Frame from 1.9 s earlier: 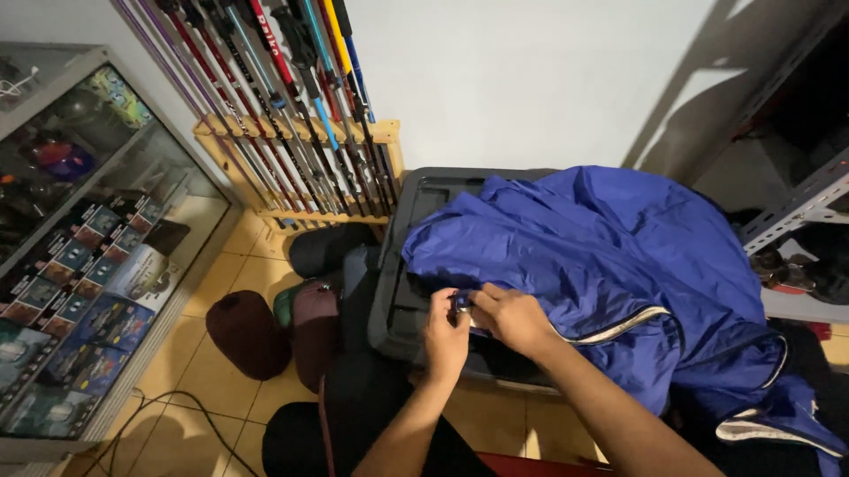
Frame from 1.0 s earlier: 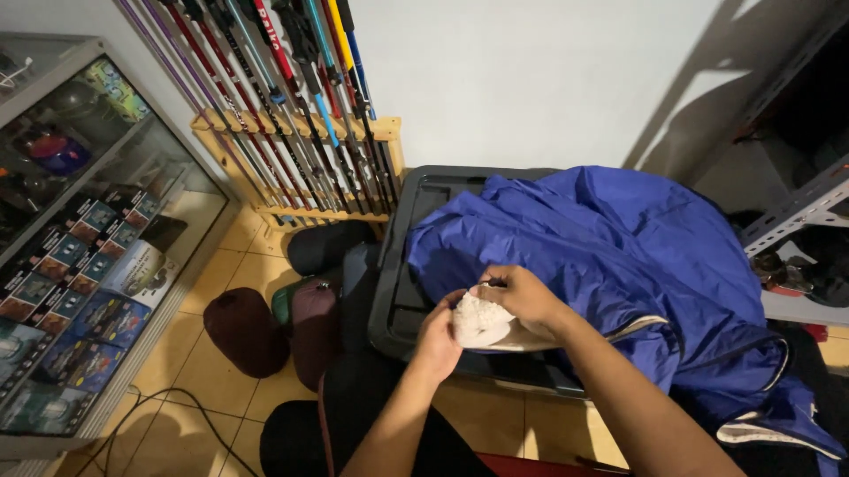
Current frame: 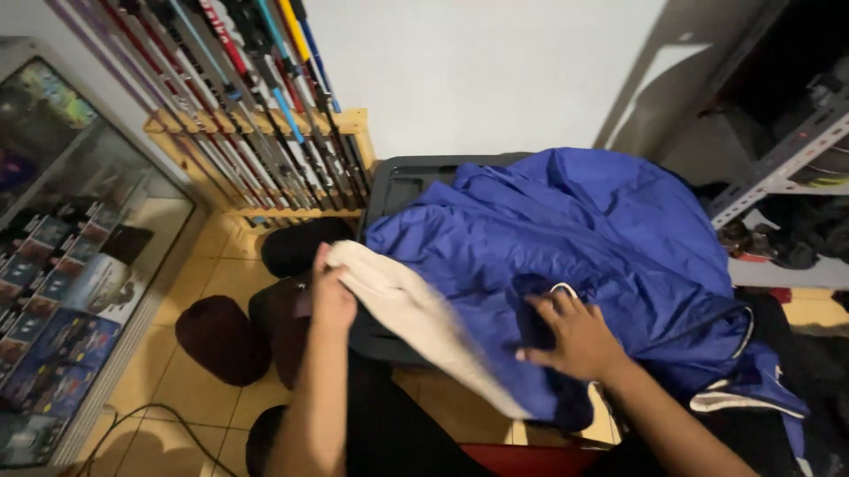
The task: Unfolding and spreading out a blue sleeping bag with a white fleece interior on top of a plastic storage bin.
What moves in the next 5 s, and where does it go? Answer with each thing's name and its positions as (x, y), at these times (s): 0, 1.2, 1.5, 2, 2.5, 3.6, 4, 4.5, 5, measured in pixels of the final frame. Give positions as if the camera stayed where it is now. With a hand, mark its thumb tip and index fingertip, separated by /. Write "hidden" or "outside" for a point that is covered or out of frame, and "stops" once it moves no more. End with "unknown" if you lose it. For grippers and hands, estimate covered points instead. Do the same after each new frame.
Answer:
blue sleeping bag with white fleece lining: (564, 265) (571, 262) (552, 261) (557, 267) (555, 267) (538, 272) (542, 275) (546, 273) (547, 268)
left hand: (350, 266)/(327, 241) (355, 266)/(359, 240) (384, 304)/(345, 301) (439, 326)/(426, 325) (442, 357)/(424, 295) (425, 338)/(414, 280) (374, 344)/(395, 330) (435, 284)/(430, 227) (342, 230)/(337, 214)
right hand: (520, 359)/(526, 300) (574, 346)/(565, 300) (570, 347)/(565, 305) (450, 406)/(457, 321) (487, 239)/(476, 233) (463, 298)/(478, 242) (526, 259)/(514, 257) (456, 264)/(446, 237) (534, 311)/(519, 263)

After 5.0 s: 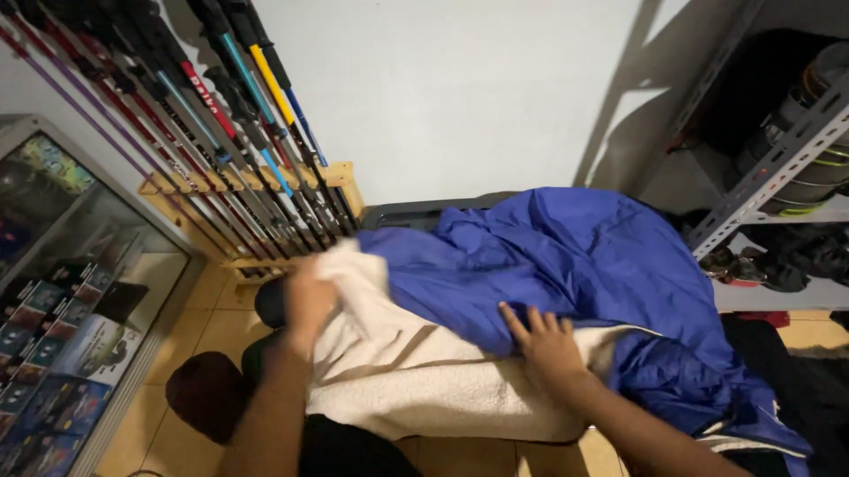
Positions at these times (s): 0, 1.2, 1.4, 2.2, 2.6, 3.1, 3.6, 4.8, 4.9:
blue sleeping bag with white fleece lining: (531, 311) (536, 310) (537, 313) (518, 317) (514, 322) (520, 319) (519, 303) (505, 296) (501, 295)
left hand: (327, 285)/(322, 269) (410, 369)/(418, 358) (346, 336)/(352, 324) (503, 397)/(503, 372) (404, 322)/(397, 306) (387, 362)/(387, 335) (383, 319)/(386, 304) (360, 285)/(369, 265) (343, 280)/(347, 258)
right hand: (521, 355)/(502, 307) (574, 380)/(582, 341) (584, 392)/(584, 359) (573, 407)/(581, 380) (611, 391)/(610, 368) (726, 358)/(732, 325) (604, 325)/(588, 312) (585, 293)/(617, 241) (586, 299)/(620, 246)

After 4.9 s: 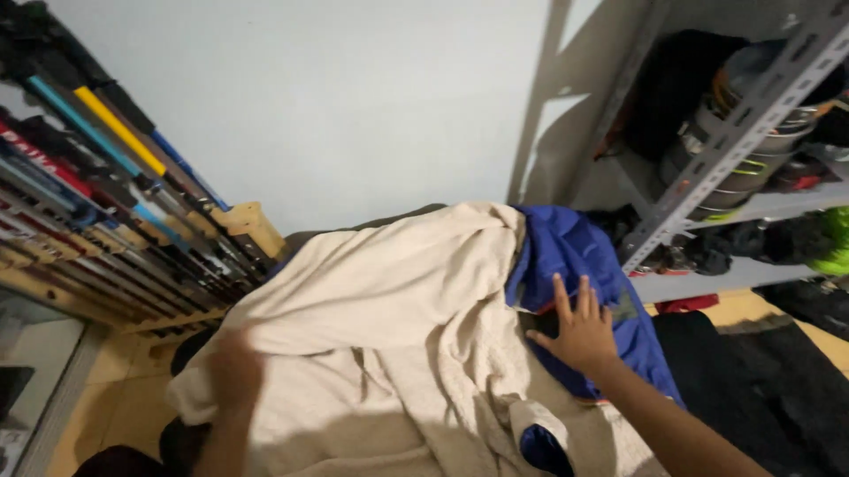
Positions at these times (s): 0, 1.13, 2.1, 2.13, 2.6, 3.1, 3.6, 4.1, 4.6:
blue sleeping bag with white fleece lining: (438, 344) (419, 379) (418, 360) (417, 359) (411, 354) (402, 358) (404, 357) (404, 377) (427, 363)
left hand: (255, 351)/(257, 324) (233, 458)/(247, 440) (458, 427)/(450, 382) (457, 426)/(450, 382) (458, 425)/(453, 381) (452, 425)/(449, 383) stops
right hand: (529, 336)/(557, 276) outside (572, 206)/(574, 185) (568, 206)/(579, 174) (511, 313)/(540, 269) (529, 210)/(537, 195) (502, 417)/(513, 373) (592, 402)/(580, 378) (668, 395)/(697, 377)

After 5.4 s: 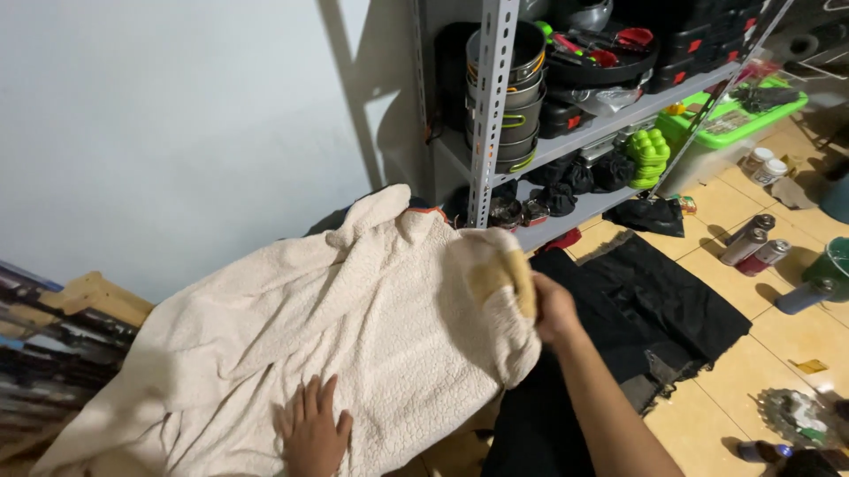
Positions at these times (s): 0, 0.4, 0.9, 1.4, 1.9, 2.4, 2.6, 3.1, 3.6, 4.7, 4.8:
blue sleeping bag with white fleece lining: (318, 351) (286, 370) (298, 363) (292, 367) (290, 373) (295, 372) (294, 368) (294, 369) (301, 363) (320, 377) (314, 380)
left hand: (348, 412)/(333, 376) (417, 359)/(419, 352) (383, 371)/(393, 367) (390, 386)/(383, 363) (400, 354)/(393, 343) (412, 361)/(398, 350) (407, 361)/(412, 359) (422, 376)/(414, 367) (413, 375)/(421, 361) (243, 476)/(189, 469) (242, 476)/(190, 470)
right hand: (527, 276)/(515, 278) (421, 349)/(420, 338) (483, 328)/(506, 315) (448, 342)/(448, 336) (440, 348)/(435, 343) (452, 349)/(461, 323) (437, 364)/(465, 332) (418, 402)/(442, 326) (508, 314)/(499, 295) (487, 378)/(496, 352) (486, 368)/(514, 344)

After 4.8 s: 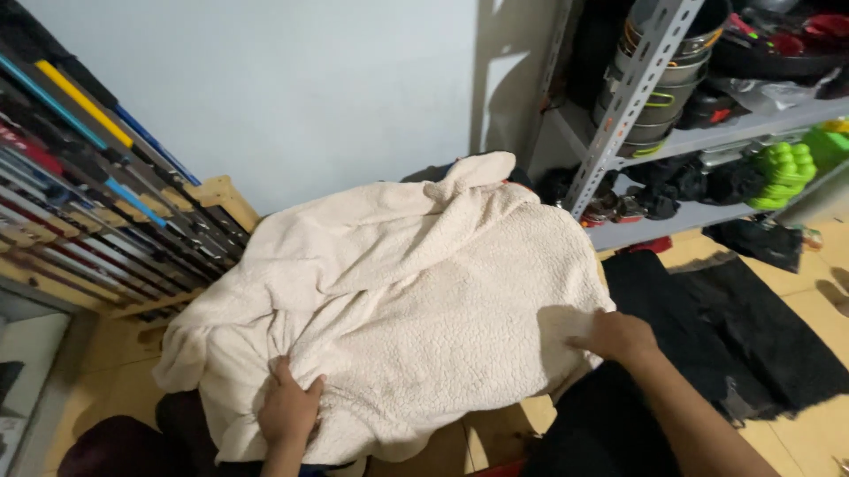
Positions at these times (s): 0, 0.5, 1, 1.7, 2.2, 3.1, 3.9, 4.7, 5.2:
blue sleeping bag with white fleece lining: (395, 311) (392, 319) (423, 310) (410, 308) (415, 321) (422, 335) (446, 342) (438, 351) (439, 363)
left hand: (322, 375)/(281, 358) (338, 372)/(308, 355) (381, 382)/(379, 360) (235, 368)/(238, 361) (230, 427)/(220, 443) (249, 408)/(247, 407) (222, 350)/(231, 337) (259, 384)/(249, 362) (290, 380)/(268, 342)
right hand: (560, 343)/(592, 329) (619, 294)/(611, 300) (707, 254)/(702, 258) (523, 299)/(521, 295) (640, 329)/(642, 331) (613, 336)/(616, 332) (668, 268)/(662, 270) (590, 309)/(591, 302) (574, 304)/(592, 297)

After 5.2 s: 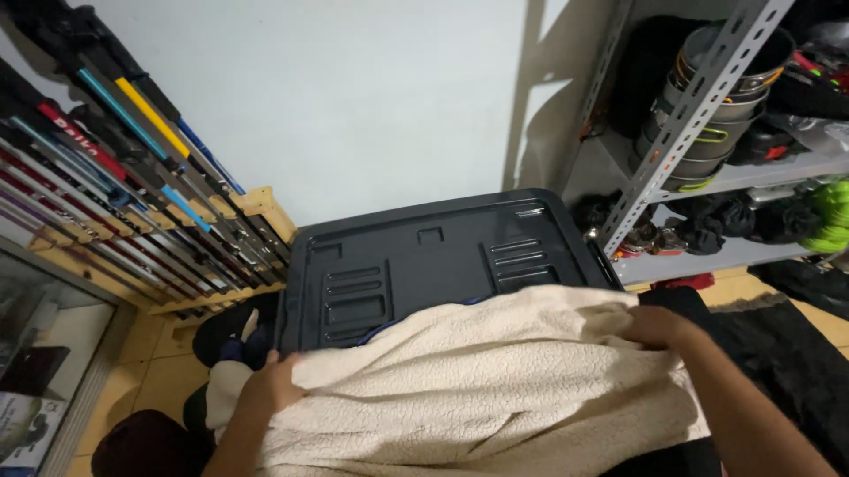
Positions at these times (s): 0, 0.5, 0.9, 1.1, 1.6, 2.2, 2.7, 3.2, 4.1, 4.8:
blue sleeping bag with white fleece lining: (464, 387) (462, 349) (456, 348) (460, 355) (480, 406) (447, 337) (450, 341) (456, 305) (461, 306) (445, 294)
left hand: (316, 391)/(297, 351) (312, 318)/(304, 283) outside/(314, 389) (312, 434)/(307, 392) (252, 415)/(258, 382) (321, 330)/(325, 304) (286, 417)/(276, 402) (228, 314)/(226, 305) (255, 377)/(252, 382) (223, 276)/(224, 282)
right hand: (609, 337)/(628, 330) (594, 287)/(599, 246) (594, 413)/(575, 338) (593, 381)/(583, 355) (689, 338)/(671, 332) (561, 293)/(559, 276) (627, 369)/(621, 364) (667, 262)/(675, 251) (678, 305)/(669, 302) (680, 246)/(683, 232)

